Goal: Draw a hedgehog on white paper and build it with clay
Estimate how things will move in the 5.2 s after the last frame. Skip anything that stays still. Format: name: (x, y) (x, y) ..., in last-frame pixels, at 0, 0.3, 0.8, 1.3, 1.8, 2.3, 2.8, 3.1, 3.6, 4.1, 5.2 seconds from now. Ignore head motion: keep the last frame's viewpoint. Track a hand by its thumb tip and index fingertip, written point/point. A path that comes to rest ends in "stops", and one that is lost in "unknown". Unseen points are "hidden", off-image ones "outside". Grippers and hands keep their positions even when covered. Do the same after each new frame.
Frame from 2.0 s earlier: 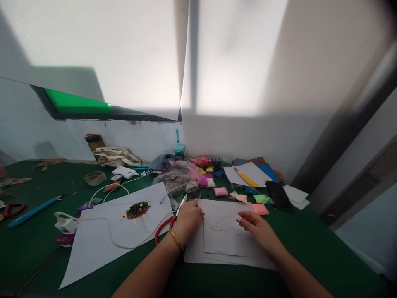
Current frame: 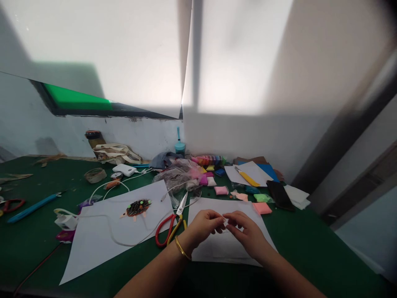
peach clay piece: (225, 222) (226, 223) (226, 222) (224, 224) (225, 228) (225, 227) (225, 225) (224, 225) (216, 216) (216, 217) hidden
left hand: (227, 219)/(227, 224) (228, 219)/(228, 224) (225, 219)/(222, 211) (227, 225)/(229, 228) (227, 224)/(227, 230) (224, 220)/(227, 231) (228, 226)/(228, 231) (227, 226)/(225, 230) (219, 216)/(219, 219) (218, 218)/(219, 221) (211, 195)/(225, 199)
right hand: (227, 224)/(222, 220) (226, 224)/(225, 226) (226, 223)/(224, 225) (224, 231)/(222, 221) (226, 229)/(223, 222) (227, 229)/(223, 227) (226, 228)/(224, 229) (227, 226)/(226, 230) (230, 225)/(226, 224) (224, 225)/(226, 229) (215, 233)/(213, 204)

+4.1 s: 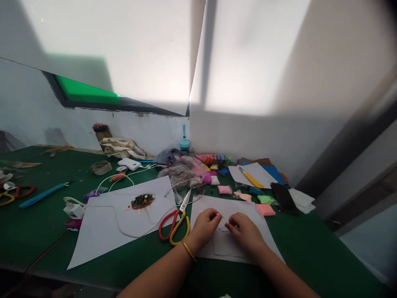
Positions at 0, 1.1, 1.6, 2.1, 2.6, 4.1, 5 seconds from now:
peach clay piece: (220, 214) hidden hidden hidden (231, 219) stops
left hand: (222, 215)/(222, 219) (216, 193)/(230, 198) (209, 192)/(231, 196) (207, 194)/(227, 197) (231, 218)/(227, 207) (233, 222)/(231, 223) (231, 217)/(230, 224)
right hand: (227, 223)/(229, 227) (219, 230)/(218, 202) (222, 244)/(220, 204) (222, 255)/(215, 212) (228, 226)/(226, 211) (231, 222)/(230, 222) (232, 217)/(230, 220)

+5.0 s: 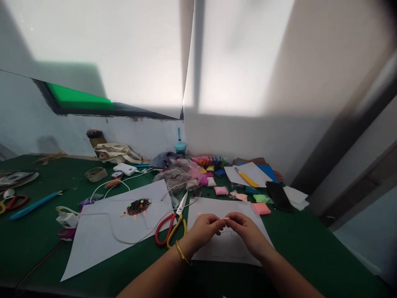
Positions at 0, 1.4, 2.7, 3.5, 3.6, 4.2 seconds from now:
peach clay piece: (225, 220) (223, 228) stops
left hand: (226, 219)/(225, 226) (216, 241)/(221, 232) (214, 236)/(224, 226) stops
right hand: (227, 218)/(225, 221) (229, 225)/(223, 226) (233, 225)/(225, 220) (232, 228)/(221, 222) (232, 229)/(222, 223) (232, 232)/(220, 224)

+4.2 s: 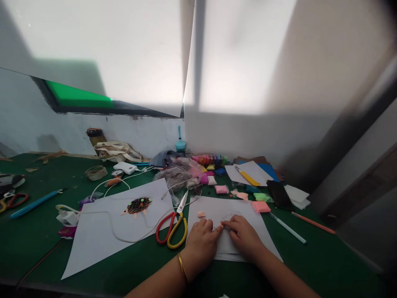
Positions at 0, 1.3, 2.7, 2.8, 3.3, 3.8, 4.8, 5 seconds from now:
left hand: (215, 236)/(223, 226) (215, 236)/(223, 226) (214, 236)/(222, 225) (214, 236)/(221, 224) (214, 232)/(221, 225) (212, 234)/(223, 225) (211, 232)/(217, 232) (211, 232)/(217, 231)

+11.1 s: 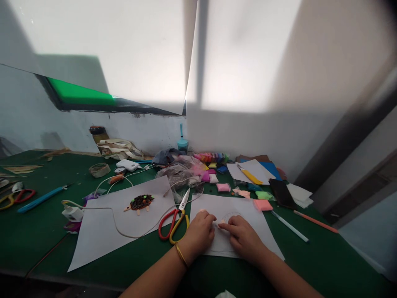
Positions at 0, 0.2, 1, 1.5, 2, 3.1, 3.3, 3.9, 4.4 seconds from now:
left hand: (212, 229)/(218, 222) (211, 229)/(216, 223) (217, 229)/(218, 234) (209, 228)/(215, 226) (209, 229)/(214, 226) (210, 229)/(217, 227) (211, 228)/(218, 227) (218, 229)/(219, 232) (213, 226)/(218, 227)

